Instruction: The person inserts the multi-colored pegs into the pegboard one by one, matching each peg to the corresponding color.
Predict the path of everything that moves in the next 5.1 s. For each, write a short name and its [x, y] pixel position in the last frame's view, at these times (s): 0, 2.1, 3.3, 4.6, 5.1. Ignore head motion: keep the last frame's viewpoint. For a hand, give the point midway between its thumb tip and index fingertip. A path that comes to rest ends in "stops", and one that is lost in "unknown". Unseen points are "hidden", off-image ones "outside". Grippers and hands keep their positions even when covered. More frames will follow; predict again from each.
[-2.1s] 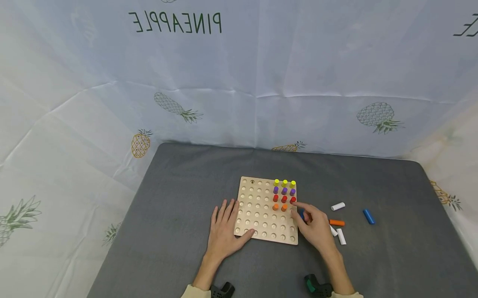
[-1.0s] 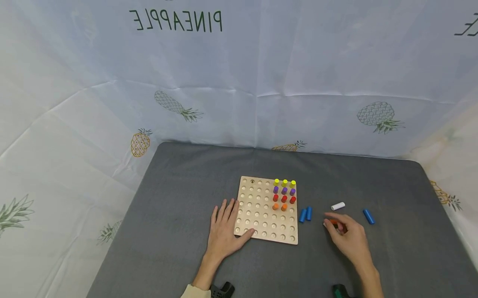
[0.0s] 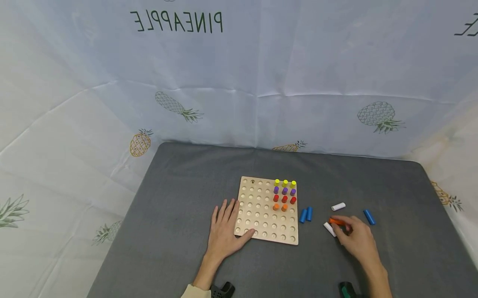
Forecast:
orange peg: [337, 222] [326, 210] [303, 204] [294, 208] [294, 208]
right hand: [334, 225] [324, 213] [303, 209] [293, 211] [293, 213]

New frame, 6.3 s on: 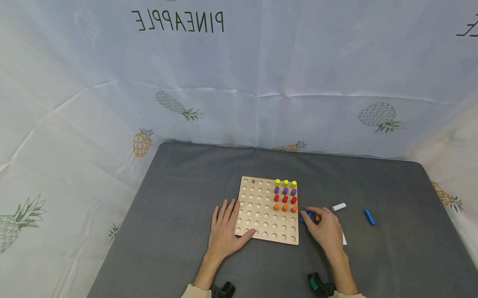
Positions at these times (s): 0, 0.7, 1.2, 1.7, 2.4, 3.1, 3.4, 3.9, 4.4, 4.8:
blue peg: [303, 216] [306, 214] [304, 214] [305, 214] [306, 211] [304, 212] [298, 212] [287, 213] [278, 214] [277, 213]
right hand: [306, 214] [306, 216] [306, 218] [306, 217] [307, 214] [303, 214] [297, 216] [286, 217] [277, 217] [276, 217]

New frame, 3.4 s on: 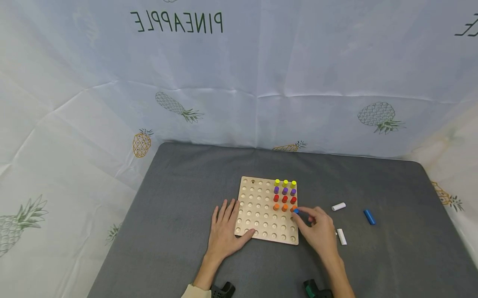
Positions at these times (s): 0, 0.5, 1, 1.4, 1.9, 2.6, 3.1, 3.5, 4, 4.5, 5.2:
blue peg: [297, 212] [286, 213] [278, 214] stops
right hand: [297, 216] [285, 217] [277, 217] [275, 217] [274, 217] [274, 219] [274, 219] [275, 219] [292, 212] [307, 210] [317, 212]

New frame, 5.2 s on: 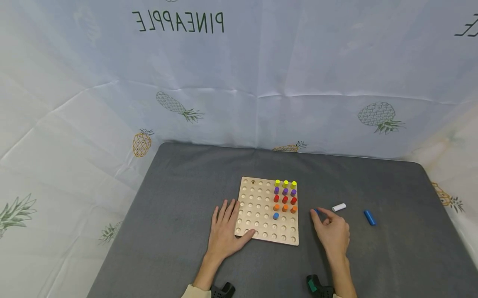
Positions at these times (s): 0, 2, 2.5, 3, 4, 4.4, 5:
blue peg: [316, 214] [315, 214] [309, 208] [299, 210] [285, 215] stops
right hand: [318, 213] [313, 212] [307, 211] [298, 214] [284, 220] stops

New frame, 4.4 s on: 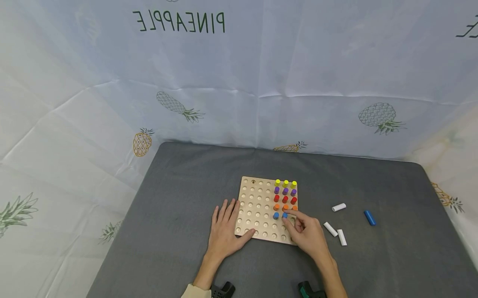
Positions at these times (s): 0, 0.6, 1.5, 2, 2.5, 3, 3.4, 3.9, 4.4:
right hand: [284, 220] [285, 219] [284, 220] [284, 219] [302, 212] [322, 208] [342, 208] [364, 211] [372, 215]

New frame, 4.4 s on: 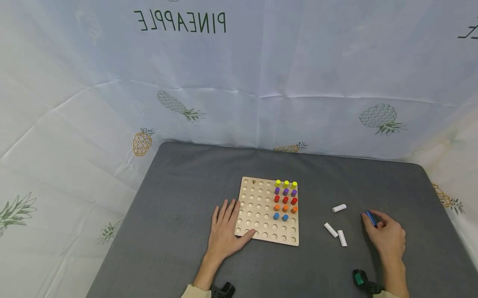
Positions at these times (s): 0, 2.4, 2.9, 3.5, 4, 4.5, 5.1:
blue peg: [371, 219] [341, 208] [328, 209] [310, 212] [298, 215] [295, 215] [294, 217]
right hand: [372, 216] [342, 210] [328, 212] [310, 217] [298, 221] [294, 220] [293, 221]

